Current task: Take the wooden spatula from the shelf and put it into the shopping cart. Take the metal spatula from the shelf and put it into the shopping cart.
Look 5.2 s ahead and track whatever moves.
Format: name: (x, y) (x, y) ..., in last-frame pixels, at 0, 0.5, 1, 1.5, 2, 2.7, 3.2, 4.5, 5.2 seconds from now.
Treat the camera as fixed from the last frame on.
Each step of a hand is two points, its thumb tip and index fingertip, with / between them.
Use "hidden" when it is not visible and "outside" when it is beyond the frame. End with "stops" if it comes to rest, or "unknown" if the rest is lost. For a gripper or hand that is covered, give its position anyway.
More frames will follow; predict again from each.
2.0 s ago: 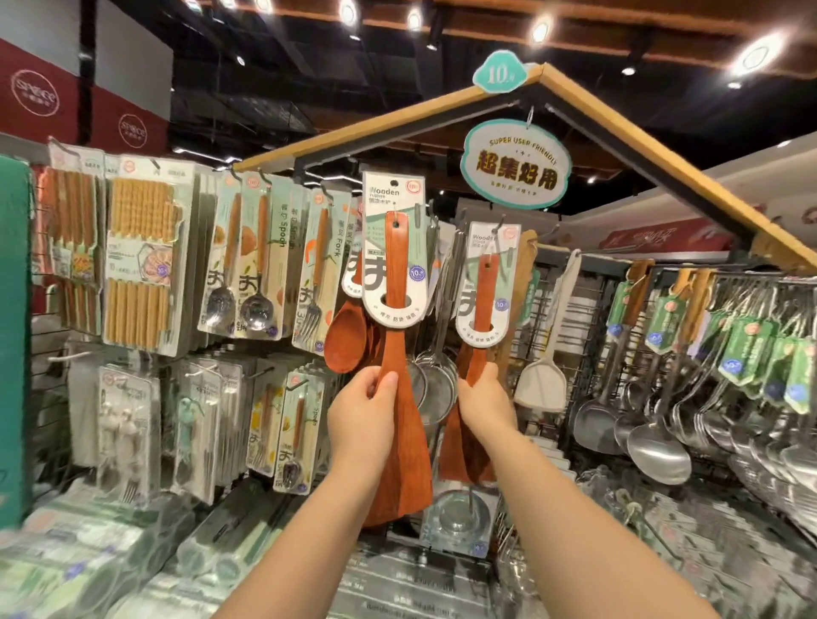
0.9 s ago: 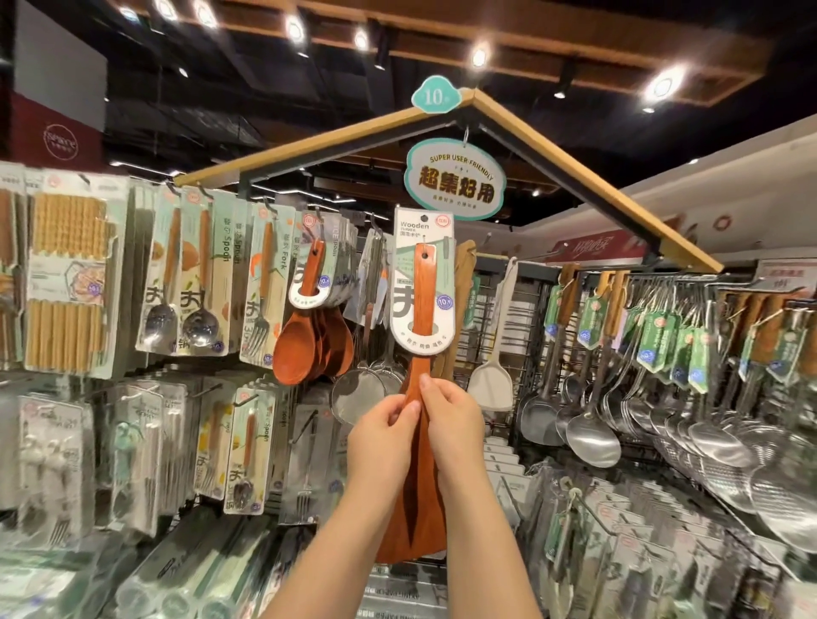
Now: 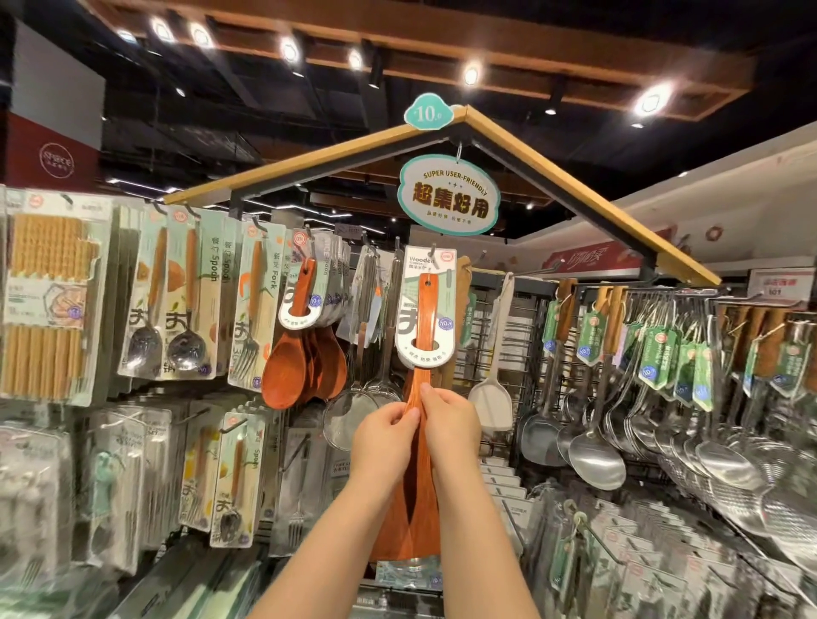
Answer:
reddish wooden spatula with card label: (420, 398) (418, 385) (419, 369) (414, 383) stops
left hand: (413, 405)/(428, 417) (372, 409)/(378, 404) (329, 433)/(341, 434) (343, 496)/(352, 485) outside unknown
right hand: (427, 381)/(413, 409) (426, 388)/(414, 405) (426, 399)/(424, 412) (440, 485)/(460, 460) outside unknown

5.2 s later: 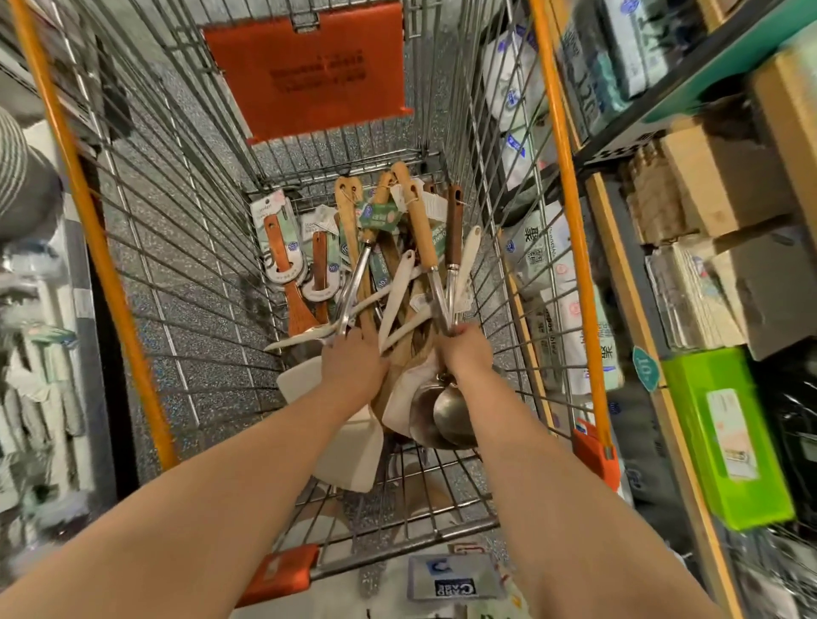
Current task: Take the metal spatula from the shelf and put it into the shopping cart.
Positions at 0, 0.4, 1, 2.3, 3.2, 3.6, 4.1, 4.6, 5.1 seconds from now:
metal spatula with dark wooden handle: (451, 310) (456, 309) (433, 293) hidden hidden hidden hidden hidden hidden
metal ladle with light wooden handle: (439, 306) (449, 310) (425, 290) hidden hidden hidden hidden hidden hidden
left hand: (388, 351)/(367, 319) (436, 326)/(435, 337) (429, 307)/(438, 317) unknown
right hand: (438, 332)/(450, 334) (445, 329)/(449, 337) (435, 310)/(432, 302) unknown

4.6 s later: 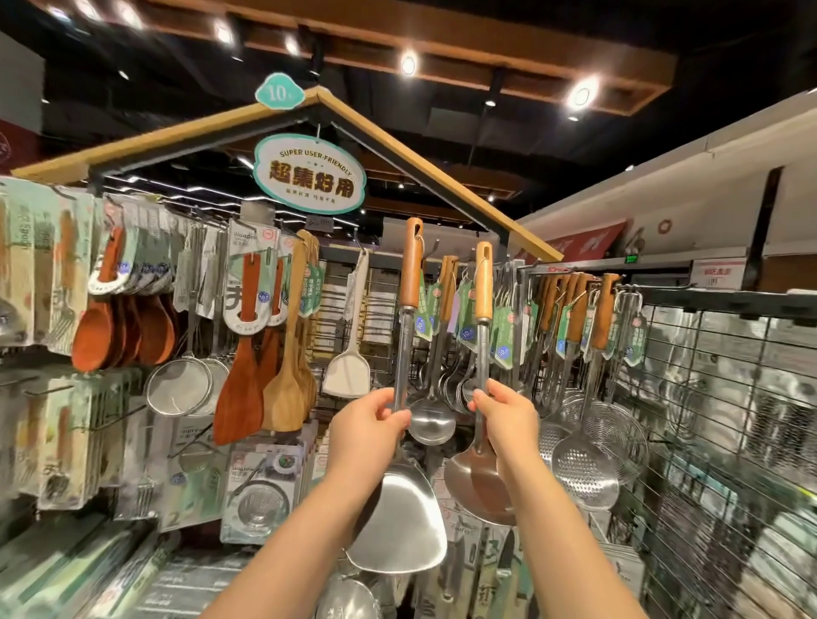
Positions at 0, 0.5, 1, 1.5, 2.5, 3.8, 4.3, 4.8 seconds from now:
metal spatula with dark wooden handle: (402, 389) (406, 388) (405, 387) (403, 387) (401, 389) (406, 400) (430, 442) (435, 433)
metal ladle with light wooden handle: (483, 378) (475, 375) (474, 376) (476, 377) (481, 375) (449, 367) (451, 360) (451, 360)
left hand: (403, 408)/(401, 414) (408, 404)/(409, 408) (407, 405)/(401, 411) (406, 404)/(403, 411) (402, 403)/(403, 393) (410, 414)/(409, 403) (440, 461)/(452, 460) (442, 461)/(445, 468)
right hand: (477, 390)/(485, 378) (472, 387)/(482, 375) (469, 388)/(479, 376) (473, 388)/(482, 376) (479, 387)/(484, 375) (474, 400)/(462, 402) (471, 455)/(457, 453) (423, 510)/(413, 507)

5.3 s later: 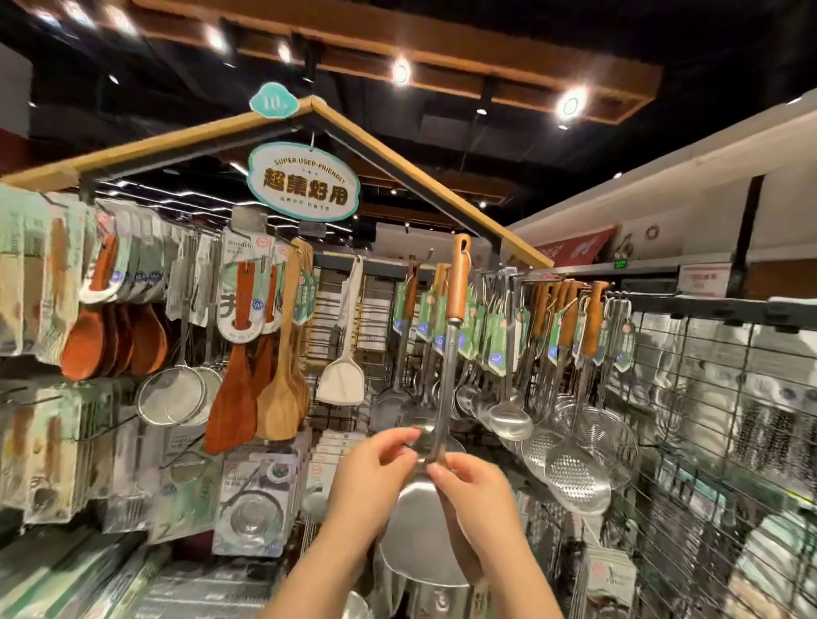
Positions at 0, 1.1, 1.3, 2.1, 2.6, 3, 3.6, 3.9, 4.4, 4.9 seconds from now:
metal spatula with dark wooden handle: (444, 408) (434, 405) (434, 406) (436, 401) (434, 404) (431, 410) (420, 404) (414, 392) (394, 363) (393, 359)
left hand: (411, 450)/(424, 430) (407, 461)/(424, 438) (407, 464)/(426, 443) (413, 423)/(426, 407) (435, 223)/(427, 242) (440, 241)/(437, 250) (432, 261)/(427, 272) (432, 323)/(430, 344) (359, 395)/(365, 408) (343, 416)/(350, 428)
right hand: (427, 464)/(418, 469) (420, 463)/(409, 468) (422, 464)/(409, 466) (428, 456)/(418, 468) (432, 452)/(439, 475) (430, 453)/(433, 469) (425, 494)/(418, 489) (417, 509)/(409, 515) (404, 449)/(405, 451) (385, 454)/(381, 458)

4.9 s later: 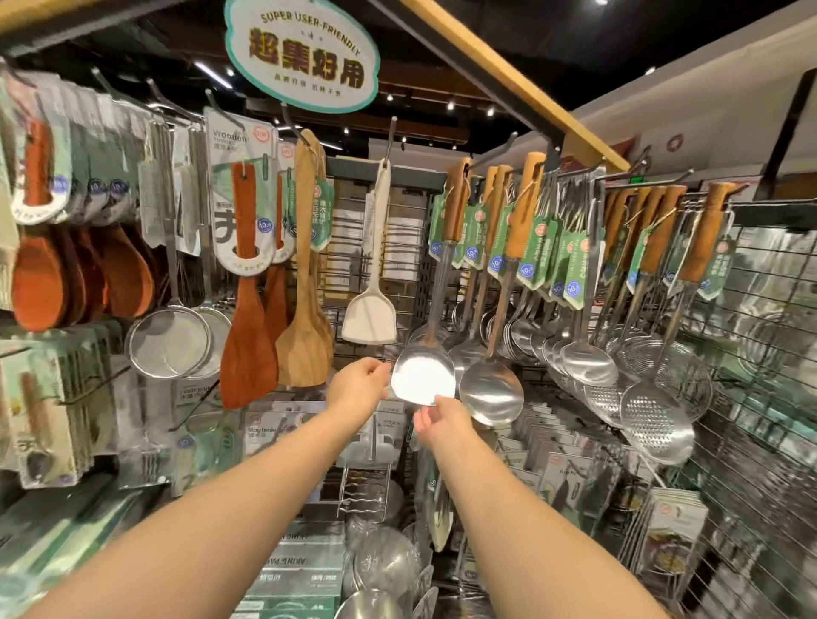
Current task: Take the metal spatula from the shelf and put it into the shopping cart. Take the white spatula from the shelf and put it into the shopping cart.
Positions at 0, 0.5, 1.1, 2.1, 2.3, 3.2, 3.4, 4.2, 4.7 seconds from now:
metal ladle with light wooden handle: (504, 296) (504, 296) (502, 295) (484, 286) (485, 283) (481, 285) (481, 284) (509, 297) outside
left hand: (385, 362)/(393, 375) (386, 384)/(397, 392) (457, 373)/(453, 346) (415, 360)/(423, 328) (400, 358)/(414, 329) (414, 365)/(397, 331) (424, 375)/(411, 350) (459, 381)/(442, 344) outside
right hand: (433, 401)/(426, 404) (461, 417)/(457, 420) (486, 356)/(513, 315) (482, 315)/(499, 259) (483, 319)/(500, 258) (478, 338)/(482, 286) (475, 347)/(475, 303) (501, 394)/(498, 350) outside

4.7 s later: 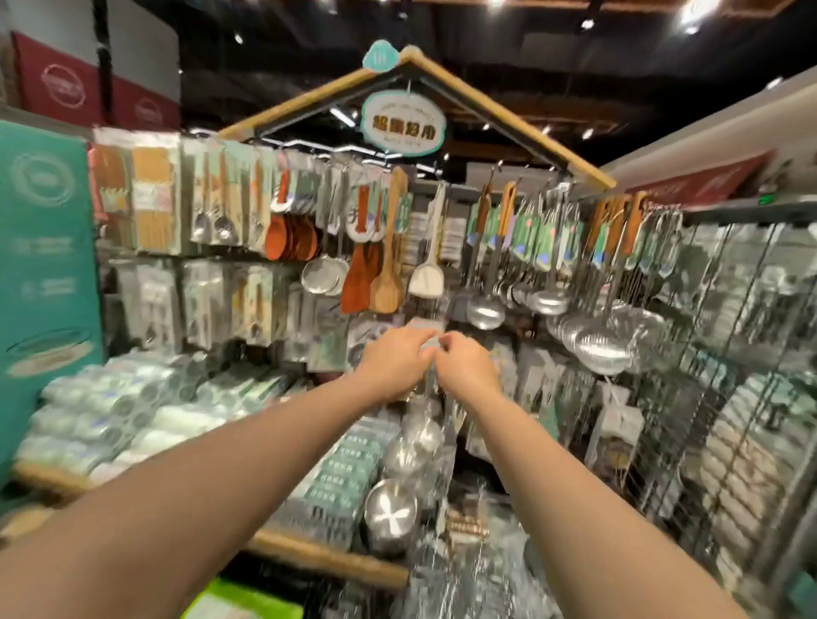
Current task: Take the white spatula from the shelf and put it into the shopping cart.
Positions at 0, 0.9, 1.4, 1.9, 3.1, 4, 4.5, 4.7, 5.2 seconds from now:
left hand: (434, 340)/(433, 340) outside outside outside outside outside outside outside outside
right hand: (438, 349)/(437, 341) outside outside outside outside outside outside outside outside

